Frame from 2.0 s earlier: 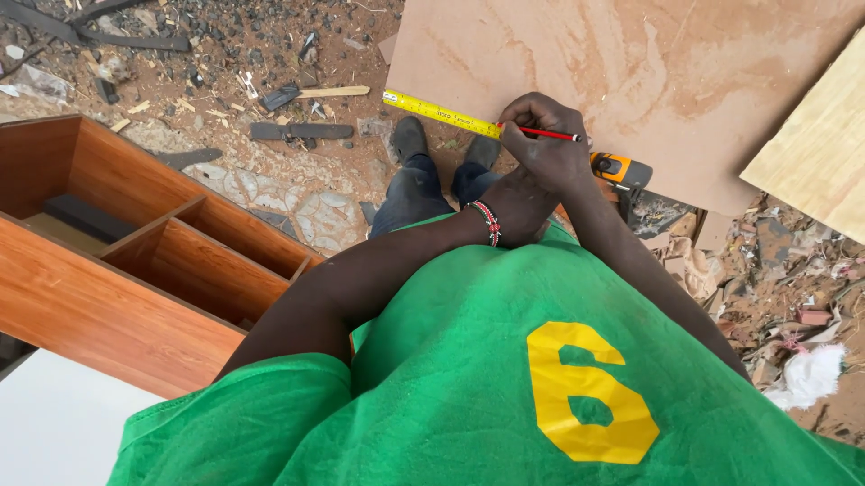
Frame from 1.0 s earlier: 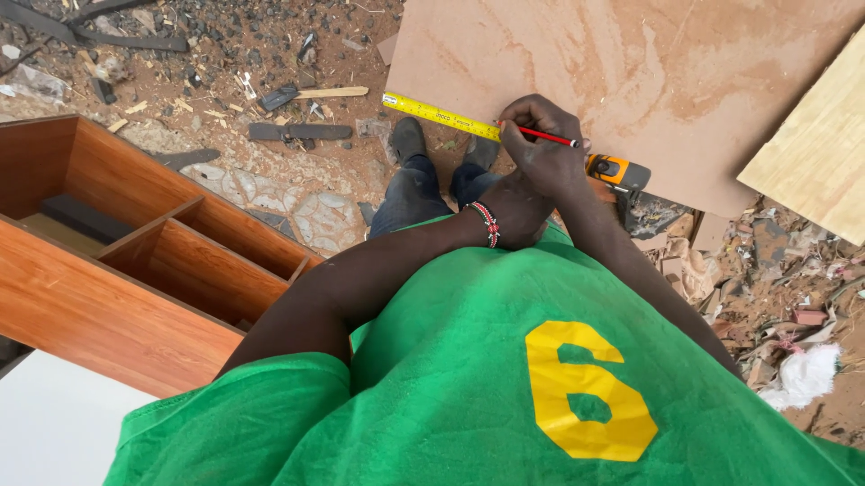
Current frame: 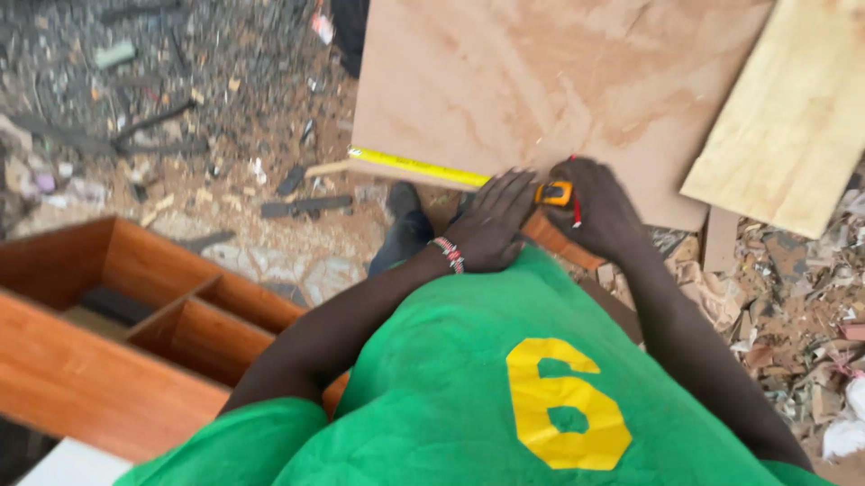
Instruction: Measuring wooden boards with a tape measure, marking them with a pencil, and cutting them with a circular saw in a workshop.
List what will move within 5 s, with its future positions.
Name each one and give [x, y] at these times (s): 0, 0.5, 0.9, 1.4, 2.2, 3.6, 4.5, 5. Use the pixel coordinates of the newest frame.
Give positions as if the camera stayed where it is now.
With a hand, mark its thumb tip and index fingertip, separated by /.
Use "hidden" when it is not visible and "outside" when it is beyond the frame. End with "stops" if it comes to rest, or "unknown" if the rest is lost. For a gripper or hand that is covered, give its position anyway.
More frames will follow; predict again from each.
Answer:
orange and black tape measure: [556, 193] [572, 181] [624, 123] [605, 77] stops
red pencil: [576, 209] [594, 187] [617, 138] [487, 74] [490, 46] [450, 218] [462, 215] [475, 206]
yellow try square with dark handle: hidden hidden outside outside outside [437, 150] [443, 140] [443, 138]
left hand: [523, 248]/[538, 184] [535, 158]/[549, 104] [485, 87]/[504, 33] outside outside [415, 210]/[443, 152] stops
right hand: [544, 209]/[549, 173] [567, 166]/[578, 168] [614, 105]/[631, 111] [484, 48]/[523, 23] [481, 20]/[501, 24] [421, 192]/[425, 213] [452, 197]/[454, 196] [457, 187]/[453, 195]

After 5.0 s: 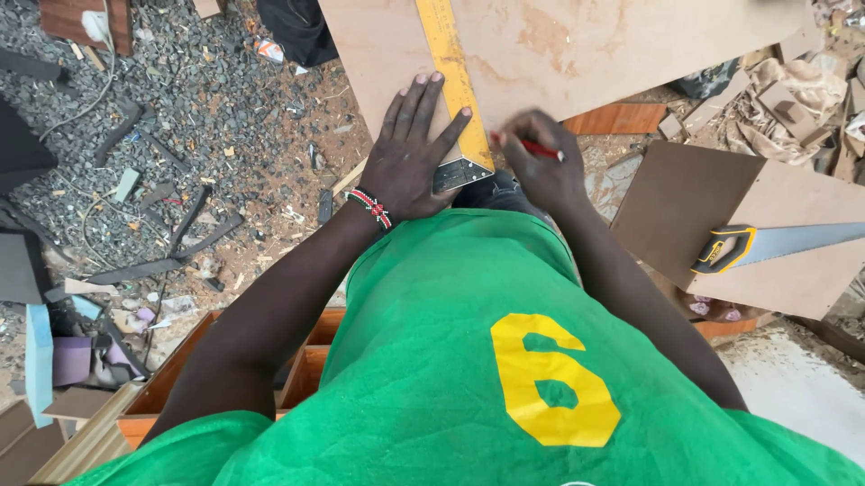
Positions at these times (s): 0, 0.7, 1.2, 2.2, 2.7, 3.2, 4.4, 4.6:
red pencil: [534, 147] [505, 118] [560, 206] outside outside outside outside outside
yellow try square with dark handle: [457, 92] [454, 84] [453, 75] [433, 84] [460, 54] outside outside outside
left hand: [464, 185]/[473, 107] [460, 184]/[470, 106] [463, 186]/[469, 107] [466, 166]/[460, 88] [521, 134]/[500, 65] [584, 36]/outside outside outside
right hand: [505, 138]/[504, 148] [490, 109]/[481, 103] [544, 194]/[538, 188] outside outside outside outside outside

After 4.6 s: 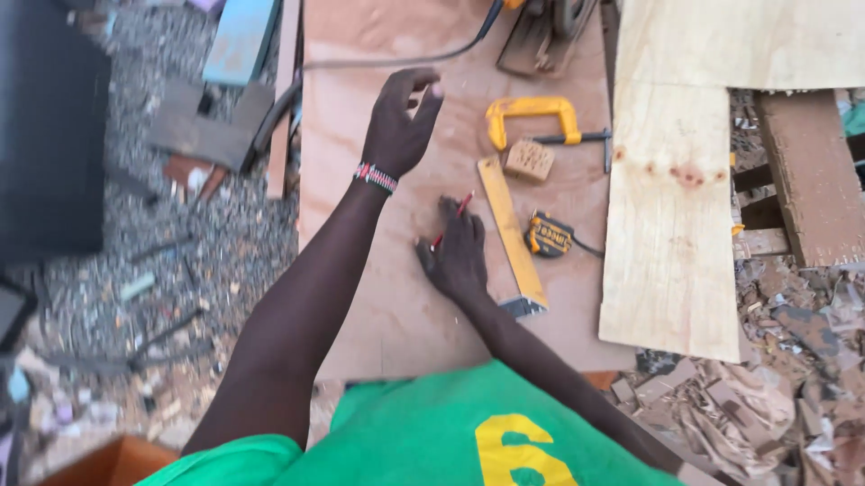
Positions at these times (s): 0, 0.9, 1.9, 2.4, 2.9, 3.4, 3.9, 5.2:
red pencil: [451, 223] [459, 223] hidden hidden hidden hidden hidden [434, 411]
orange circular saw: [547, 30] [365, 39] outside [349, 425] [334, 421] [330, 409] [334, 406] [331, 418]
left hand: [438, 86]/[439, 77] [346, 65]/[344, 62] outside outside outside outside outside [311, 483]/outside
right hand: [421, 239]/[444, 200] [437, 238]/[449, 201] [394, 475]/[392, 478] [407, 418]/[397, 409] [385, 413]/[387, 396] [386, 404]/[391, 393] [386, 412]/[395, 384] [422, 404]/[413, 398]

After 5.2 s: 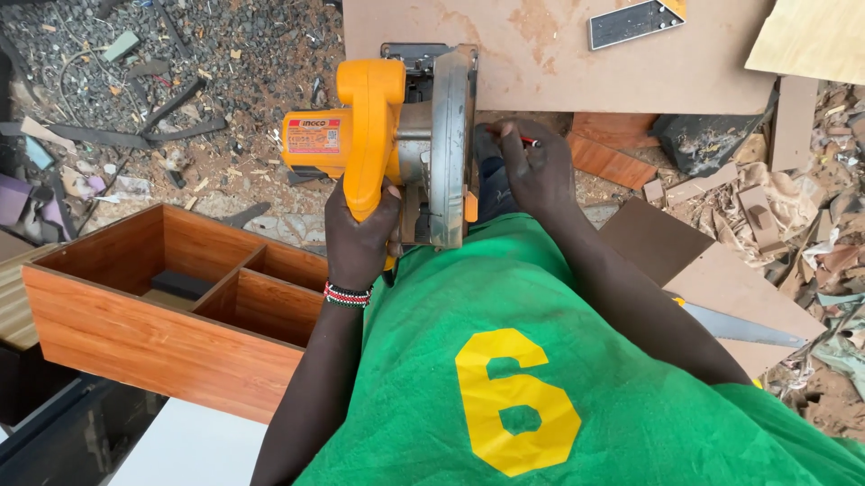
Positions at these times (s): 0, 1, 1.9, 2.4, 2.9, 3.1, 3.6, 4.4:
orange and black tape measure: outside outside outside outside outside outside [449, 118] [570, 104]
red pencil: [518, 138] [526, 182] [691, 117] [776, 10] outside outside [442, 57] [581, 52]
orange circular saw: [397, 142] [401, 156] outside hidden hidden hidden hidden hidden
left hand: [389, 191]/[390, 198] [400, 193]/[397, 195] outside unknown
right hand: [507, 126]/[491, 125] [500, 164]/[498, 191] [714, 97]/[667, 114] outside outside outside [422, 136]/[438, 83] [559, 122]/[565, 77]

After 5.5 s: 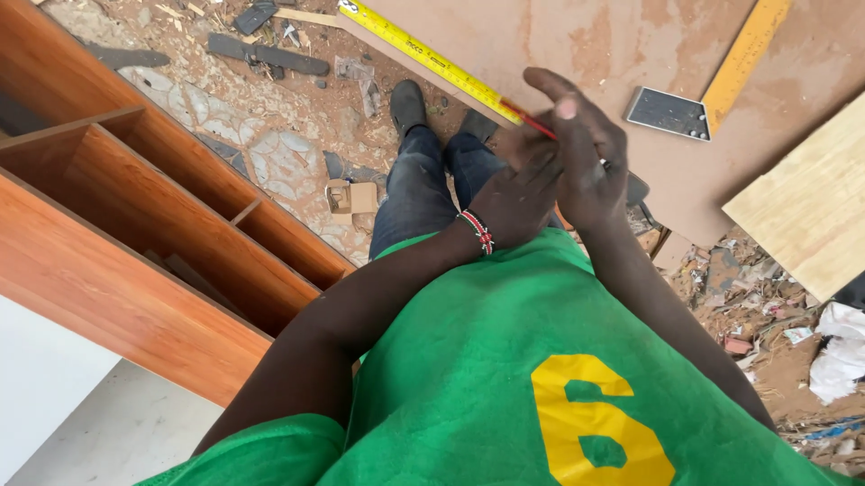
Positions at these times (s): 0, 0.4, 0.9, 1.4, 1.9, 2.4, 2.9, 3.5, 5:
orange and black tape measure: [627, 186] [626, 188] [633, 191] [634, 191] [635, 193] [634, 192] [632, 191] [625, 183] outside
red pencil: [541, 128] [544, 145] [544, 136] [546, 136] [549, 137] [547, 136] [548, 137] [553, 132] outside
left hand: [563, 195]/[570, 173] [558, 208]/[564, 197] [560, 210]/[559, 213] [559, 210]/[556, 214] [561, 211]/[559, 210] [560, 210]/[560, 205] [560, 211]/[561, 199] [559, 206]/[561, 188] outside
right hand: [563, 105]/[526, 127] [501, 114]/[507, 110] [506, 111]/[502, 113] [504, 110]/[498, 103] [509, 112]/[504, 107] [507, 109]/[501, 106] [511, 106]/[506, 105] [512, 111]/[510, 110] outside

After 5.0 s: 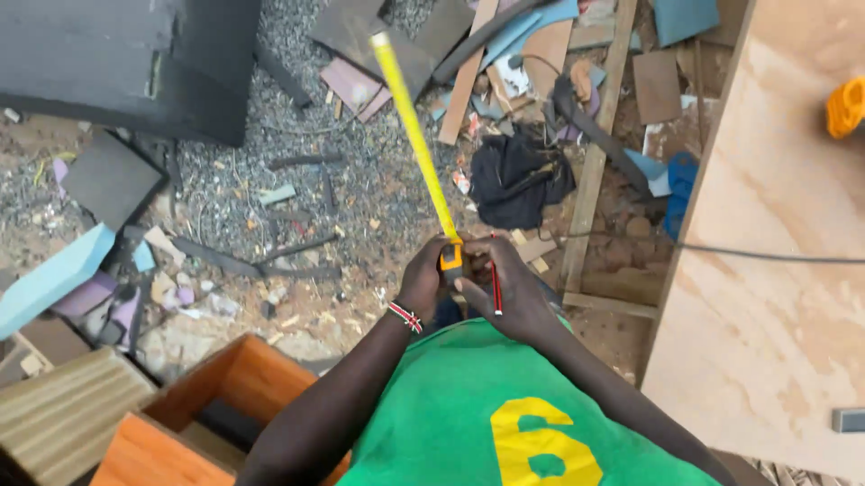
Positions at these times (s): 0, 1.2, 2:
orange and black tape measure: [453, 262] outside outside
red pencil: [496, 288] outside outside
left hand: [454, 236]/[468, 234] outside outside
right hand: [455, 282]/[468, 248] outside outside

